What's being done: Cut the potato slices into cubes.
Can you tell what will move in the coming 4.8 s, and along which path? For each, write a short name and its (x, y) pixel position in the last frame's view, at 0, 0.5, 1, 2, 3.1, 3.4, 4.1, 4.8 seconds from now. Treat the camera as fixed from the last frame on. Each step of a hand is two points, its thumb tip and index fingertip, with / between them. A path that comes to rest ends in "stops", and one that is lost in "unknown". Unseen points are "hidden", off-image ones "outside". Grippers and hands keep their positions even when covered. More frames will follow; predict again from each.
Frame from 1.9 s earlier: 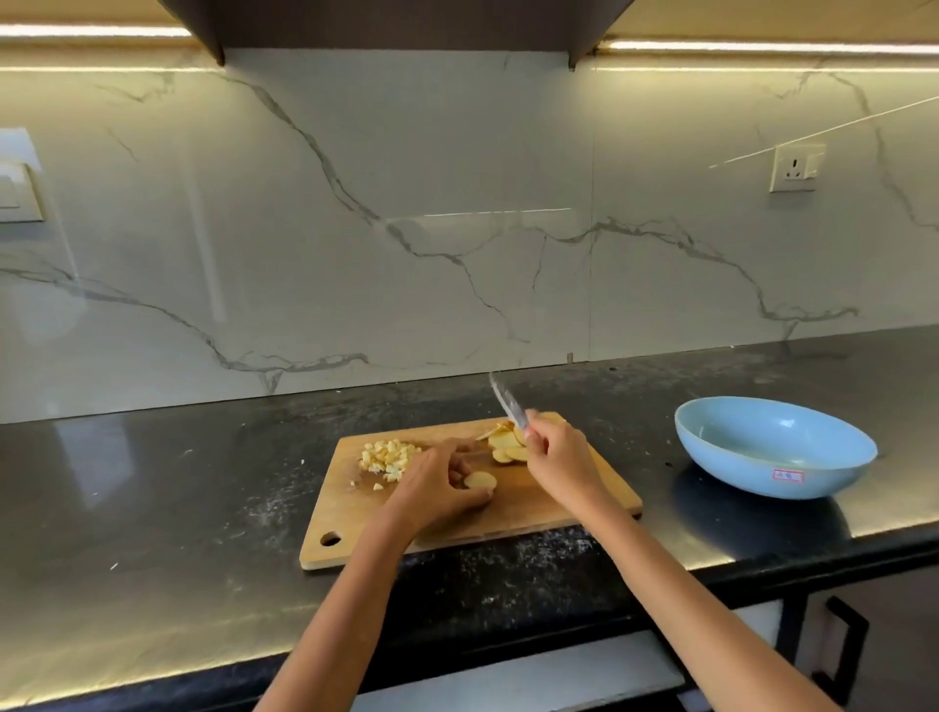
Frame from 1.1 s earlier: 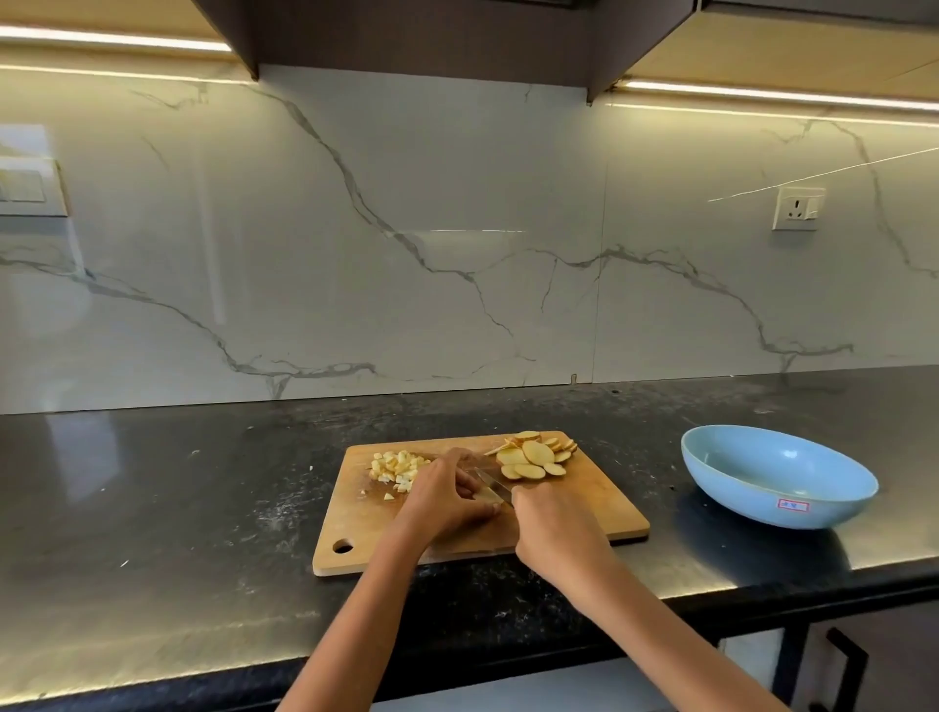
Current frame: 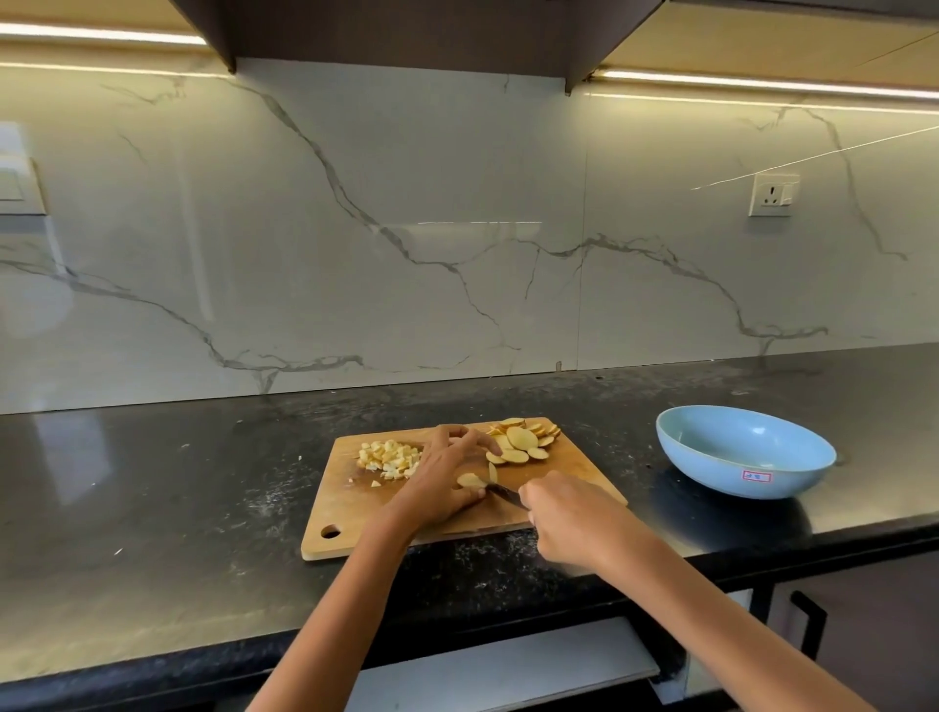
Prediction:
small kitchen knife: (508, 495) (512, 495) (523, 485) (475, 479) (485, 488) (471, 483) (488, 497) (532, 479)
left hand: (487, 488)/(507, 454) (487, 482)/(491, 472) (498, 486)/(464, 445) (478, 490)/(459, 450) (466, 486)/(452, 441) (463, 487)/(452, 445) (461, 480)/(485, 443) (490, 480)/(495, 463)
right hand: (530, 516)/(525, 516) (540, 511)/(538, 516) (545, 492)/(553, 506) (500, 505)/(489, 497) (507, 502)/(501, 502) (495, 502)/(503, 510) (515, 523)/(512, 522) (551, 483)/(558, 509)

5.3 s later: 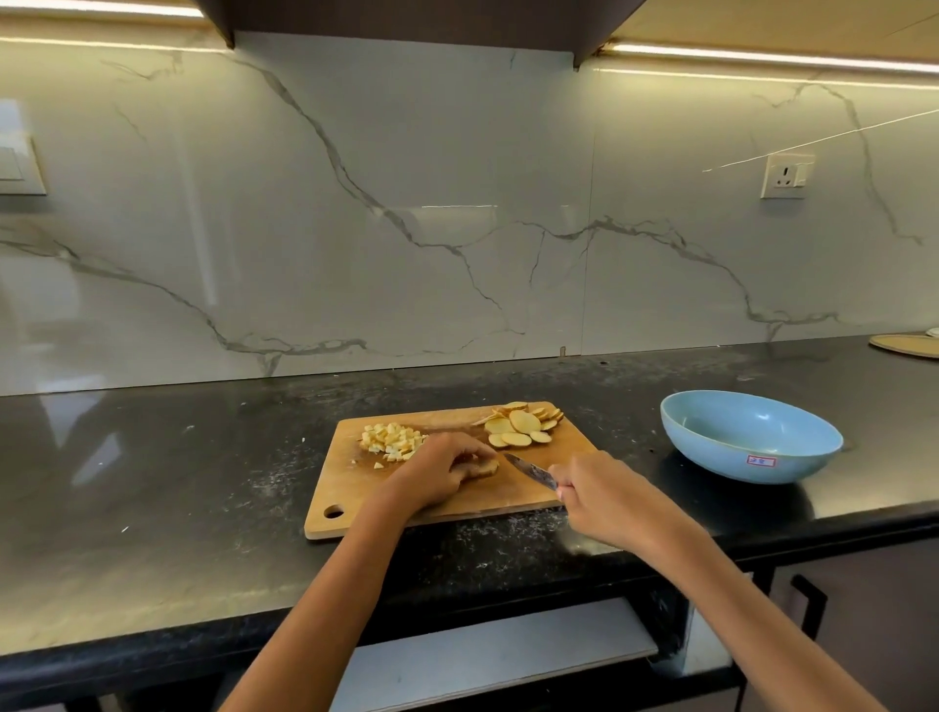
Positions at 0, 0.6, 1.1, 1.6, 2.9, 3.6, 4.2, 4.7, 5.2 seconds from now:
small kitchen knife: (538, 474) (517, 468) (493, 471) (510, 475) (479, 472) (486, 476) (490, 472) (516, 443) (491, 388)
left hand: (476, 463)/(498, 448) (484, 470)/(478, 441) (484, 472)/(478, 445) (482, 473)/(474, 439) (470, 475)/(465, 452) (468, 476)/(465, 454) (457, 456)/(479, 405) (501, 447)/(484, 409) (498, 459)/(493, 462)
right hand: (558, 485)/(561, 503) (532, 483)/(537, 502) (508, 504)/(503, 492) (527, 511)/(518, 494) (495, 512)/(486, 489) (498, 512)/(490, 489) (525, 489)/(496, 448) (538, 453)/(526, 420) (508, 405)/(499, 376)

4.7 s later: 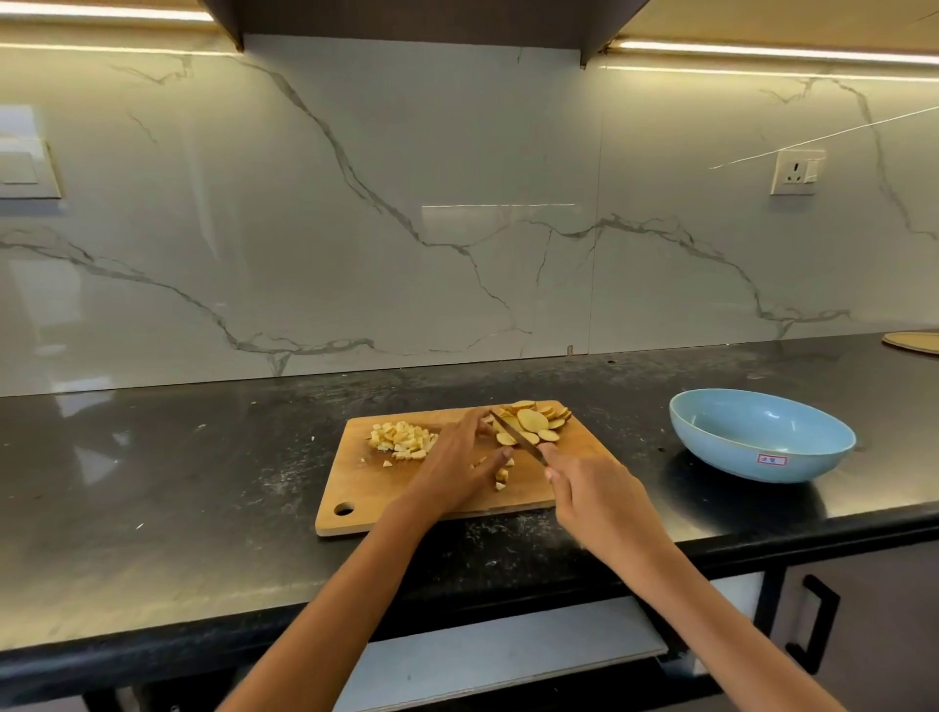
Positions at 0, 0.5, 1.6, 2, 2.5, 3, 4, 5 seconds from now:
small kitchen knife: (524, 442) (499, 387) (505, 353) (521, 345) (536, 341) (536, 342) (550, 356) (522, 456)
potato slice: (499, 471) hidden (436, 443) hidden hidden hidden hidden hidden
potato slice: hidden hidden hidden hidden (483, 414) (474, 400) (479, 486) (485, 461)
left hand: (509, 446)/(492, 408) (506, 457)/(501, 461) (429, 416)/(451, 418) (428, 409)/(449, 408) (483, 403)/(475, 396) (466, 385)/(473, 369) (462, 490)/(493, 477) (463, 452)/(487, 427)
right hand: (546, 451)/(534, 419) (516, 404)/(506, 375) (518, 371)/(513, 359) (532, 365)/(528, 358) (545, 361)/(544, 351) (544, 362)/(545, 348) (559, 374)/(555, 363) (546, 464)/(560, 486)

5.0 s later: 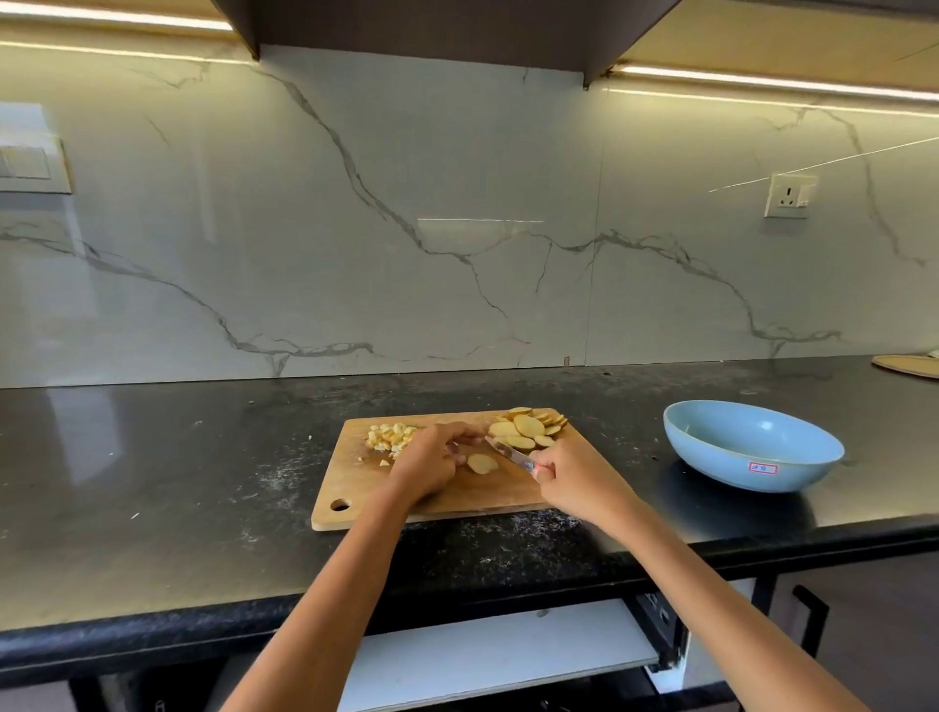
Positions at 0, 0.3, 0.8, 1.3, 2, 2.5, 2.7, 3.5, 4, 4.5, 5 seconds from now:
small kitchen knife: (518, 458) (514, 460) (518, 457) (511, 464) (515, 479) (529, 459) (505, 463) (534, 495) (497, 467) (499, 476) (551, 468)
left hand: (459, 454)/(485, 430) (478, 462)/(485, 433) (496, 463)/(492, 432) (490, 461)/(490, 433) (488, 460)/(513, 460) (489, 463)/(487, 421) (487, 462)/(488, 421) (487, 462)/(496, 452) (477, 459)/(478, 433) (478, 461)/(479, 432) (466, 464)/(511, 451)
right hand: (542, 467)/(555, 488) (534, 467)/(544, 493) (538, 465)/(552, 491) (533, 473)/(538, 494) (535, 508)/(526, 494) (551, 475)/(542, 479) (527, 478)/(519, 486) (561, 505)/(554, 506) (518, 478)/(511, 483) (519, 497)/(511, 496) (578, 483)/(593, 498)

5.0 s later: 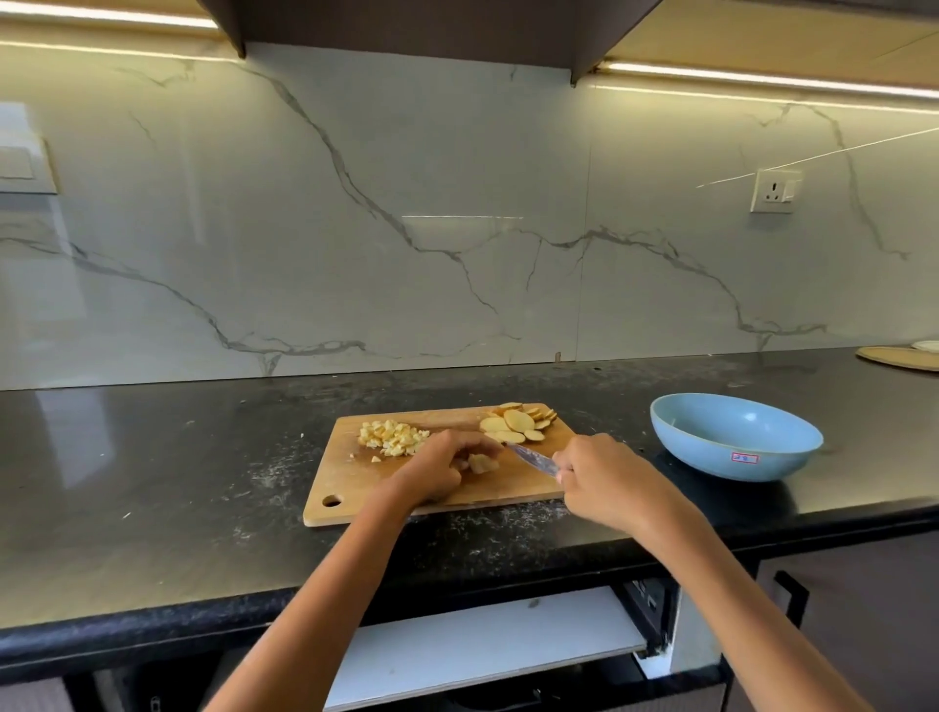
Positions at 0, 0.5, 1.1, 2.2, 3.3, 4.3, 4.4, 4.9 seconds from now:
small kitchen knife: (538, 461) (536, 471) (503, 480) (511, 474) (508, 470) (511, 460) (512, 463) (505, 472)
left hand: (457, 459)/(501, 446) (474, 463)/(501, 457) (463, 464)/(463, 446) (454, 450)/(462, 436) (466, 454)/(471, 435) (477, 478)/(477, 455) (475, 476)/(475, 454) (474, 475)/(469, 453)
right hand: (565, 476)/(579, 490) (556, 484)/(565, 498) (519, 491)/(520, 502) (525, 487)/(523, 488) (521, 483)/(522, 487) (525, 471)/(523, 466) (527, 476)/(525, 466) (518, 482)/(517, 488)

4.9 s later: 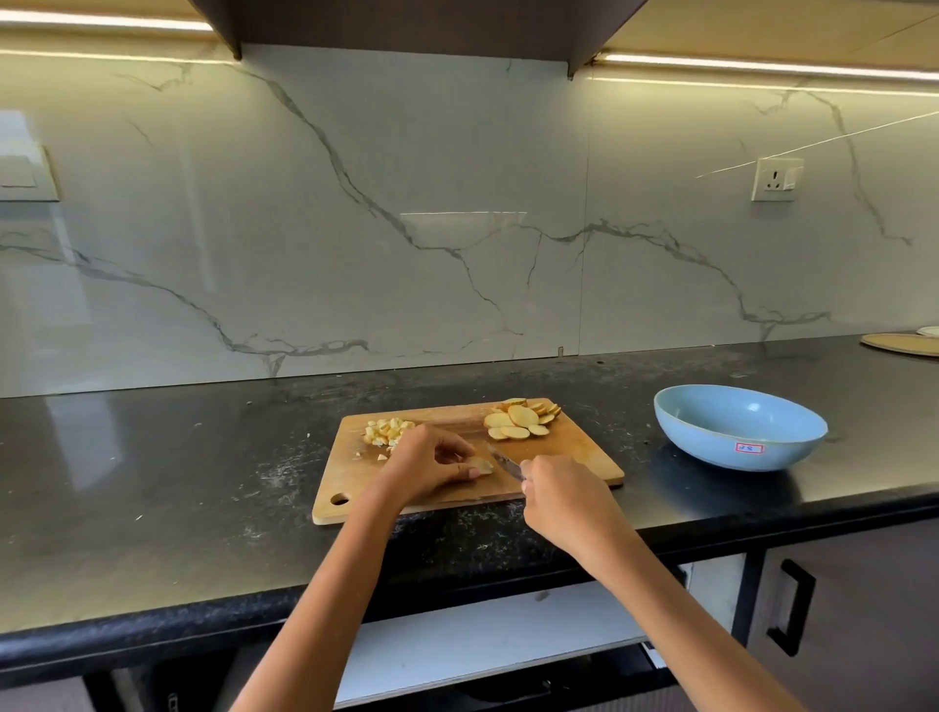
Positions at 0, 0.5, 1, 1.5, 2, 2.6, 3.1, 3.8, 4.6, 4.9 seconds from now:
small kitchen knife: (511, 467) (495, 468) (491, 471) (482, 468) (482, 470) (506, 450) (498, 369) (506, 345) (520, 347) (518, 347)
potato slice: (478, 467) (479, 467) (479, 466) (476, 467) (491, 463) (444, 441) stops
left hand: (480, 470)/(475, 448) (478, 468)/(478, 453) (479, 469)/(477, 452) (472, 468)/(469, 455) (473, 467)/(470, 456) (469, 457)/(469, 441) (499, 452)/(496, 454) (492, 458)/(494, 459) (415, 437)/(426, 428) (454, 411)/(462, 400)
right hand: (524, 477)/(523, 483) (509, 483)/(508, 479) (508, 500)/(501, 493) (499, 485)/(494, 480) (503, 497)/(493, 492) (521, 462)/(520, 458) (516, 387)/(508, 374) (520, 366)/(517, 350) (532, 368)/(528, 356) (531, 367)/(528, 354)

